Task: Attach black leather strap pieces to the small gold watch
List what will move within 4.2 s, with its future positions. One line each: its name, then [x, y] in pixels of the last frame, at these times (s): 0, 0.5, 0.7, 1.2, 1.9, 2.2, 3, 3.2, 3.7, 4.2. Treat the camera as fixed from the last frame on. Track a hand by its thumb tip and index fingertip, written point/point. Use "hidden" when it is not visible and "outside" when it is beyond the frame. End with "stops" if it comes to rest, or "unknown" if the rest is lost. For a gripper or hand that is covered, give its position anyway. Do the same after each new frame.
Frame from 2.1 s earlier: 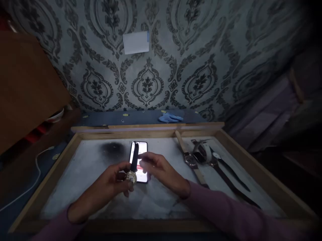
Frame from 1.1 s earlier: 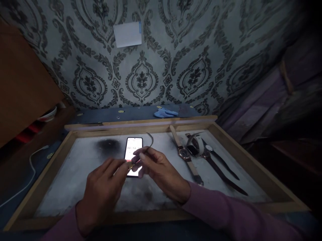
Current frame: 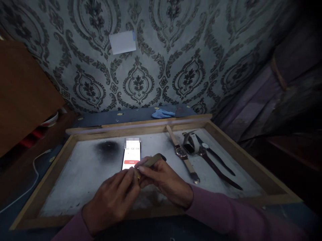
small gold watch: [137, 175] [166, 159] [164, 158] [160, 158] [150, 155] [144, 156] [152, 161] [151, 160] [148, 157] [149, 157]
black leather strap piece: [152, 161] [180, 155] [179, 155] [174, 154] [167, 151] [168, 149] [163, 160] [163, 161] [157, 159] [158, 158]
smartphone with lit screen: [132, 157] [135, 157] [135, 157] [118, 159] [108, 163] stops
left hand: [134, 189]/[139, 180] [139, 155]/[137, 141] [140, 154]/[138, 140] [123, 155]/[123, 142] [157, 157]/[154, 159] [150, 152]/[146, 157] [155, 161]/[150, 167] [158, 166]/[154, 172] [153, 163]/[153, 154] [154, 158]/[154, 157]
right hand: [139, 167]/[137, 170] [169, 155]/[166, 154] [166, 153]/[165, 153] [162, 153]/[161, 153] [155, 150]/[153, 152] [161, 142]/[151, 147] [155, 159]/[154, 158] [153, 164]/[156, 167] [156, 156]/[158, 161] [155, 153]/[156, 158]

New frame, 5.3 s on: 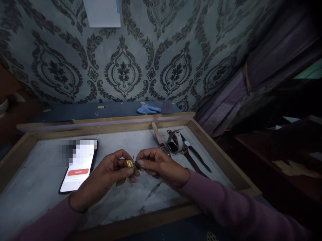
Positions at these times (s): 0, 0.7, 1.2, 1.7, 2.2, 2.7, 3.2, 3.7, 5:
right hand: [136, 161]/[137, 165] [135, 162]/[137, 166] [134, 163]/[137, 167] [133, 164]/[136, 168] [134, 160]/[137, 163] [134, 159]/[138, 163] [134, 157]/[138, 162] [133, 160]/[137, 164] [131, 166]/[135, 168]

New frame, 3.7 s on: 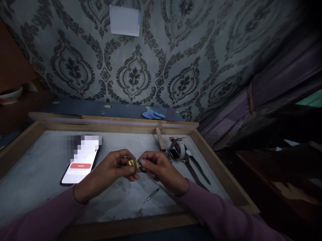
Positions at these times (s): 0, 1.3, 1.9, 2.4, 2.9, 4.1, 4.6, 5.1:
small gold watch: [133, 165] [132, 165] [134, 166] [124, 163] [129, 166] [128, 159] [129, 156] [130, 158]
left hand: [138, 168]/[136, 166] [142, 169]/[135, 169] [141, 165]/[137, 167] [137, 167]/[135, 169] [137, 166]/[134, 172] [136, 161]/[137, 152] [137, 160]/[131, 157] [139, 161]/[134, 160]
right hand: [138, 160]/[140, 165] [136, 166]/[138, 169] [137, 165]/[138, 167] [138, 170]/[140, 163] [138, 172]/[137, 163] [142, 163]/[142, 164] [142, 162]/[142, 164] [142, 161]/[141, 163]

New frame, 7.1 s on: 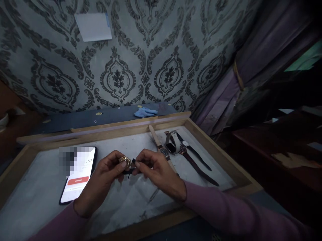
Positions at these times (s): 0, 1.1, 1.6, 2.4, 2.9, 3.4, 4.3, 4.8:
left hand: [130, 161]/[127, 165] [130, 163]/[128, 165] [131, 164]/[130, 167] [133, 168]/[133, 170] [131, 165]/[131, 166] [131, 165]/[131, 166] [132, 166]/[131, 167] [131, 169]/[132, 169]
right hand: [134, 162]/[136, 166] [134, 164]/[134, 168] [135, 165]/[134, 170] [137, 168]/[134, 174] [136, 167]/[133, 164] [135, 165]/[132, 165] [136, 165]/[133, 169] [135, 167]/[133, 163]

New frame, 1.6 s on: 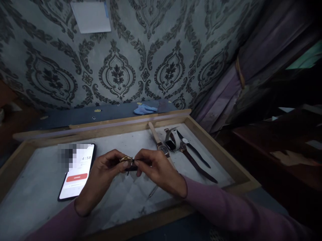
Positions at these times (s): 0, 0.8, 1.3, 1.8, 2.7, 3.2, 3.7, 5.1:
small gold watch: [126, 160] [127, 162] [125, 160] [125, 160] [126, 161] [126, 163] [127, 165] [127, 167]
black leather strap piece: [142, 163] [143, 164] [142, 162] [142, 162] [143, 162] [143, 164] [140, 166] [148, 180]
left hand: [131, 162]/[129, 164] [133, 165]/[132, 167] [130, 162]/[130, 164] [131, 162]/[130, 163] [131, 163]/[131, 164] [130, 166]/[131, 166] stops
right hand: [134, 163]/[134, 167] [136, 165]/[133, 171] [135, 164]/[132, 162] [134, 162]/[131, 162] [135, 162]/[133, 166] [135, 164]/[133, 160] [136, 164]/[128, 165] [134, 168]/[136, 169]

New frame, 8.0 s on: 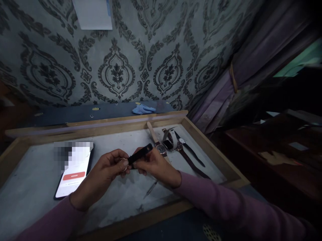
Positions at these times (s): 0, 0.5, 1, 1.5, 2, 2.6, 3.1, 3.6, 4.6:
black leather strap piece: [140, 153] [137, 150] [142, 154] [138, 150] [138, 148] [142, 152] [136, 149] [133, 146] [144, 151]
right hand: [130, 164]/[134, 165] [130, 162]/[133, 166] [133, 164]/[135, 163] [133, 156]/[134, 162] [131, 160]/[131, 160] [133, 164]/[135, 171] [129, 159]/[137, 169] stops

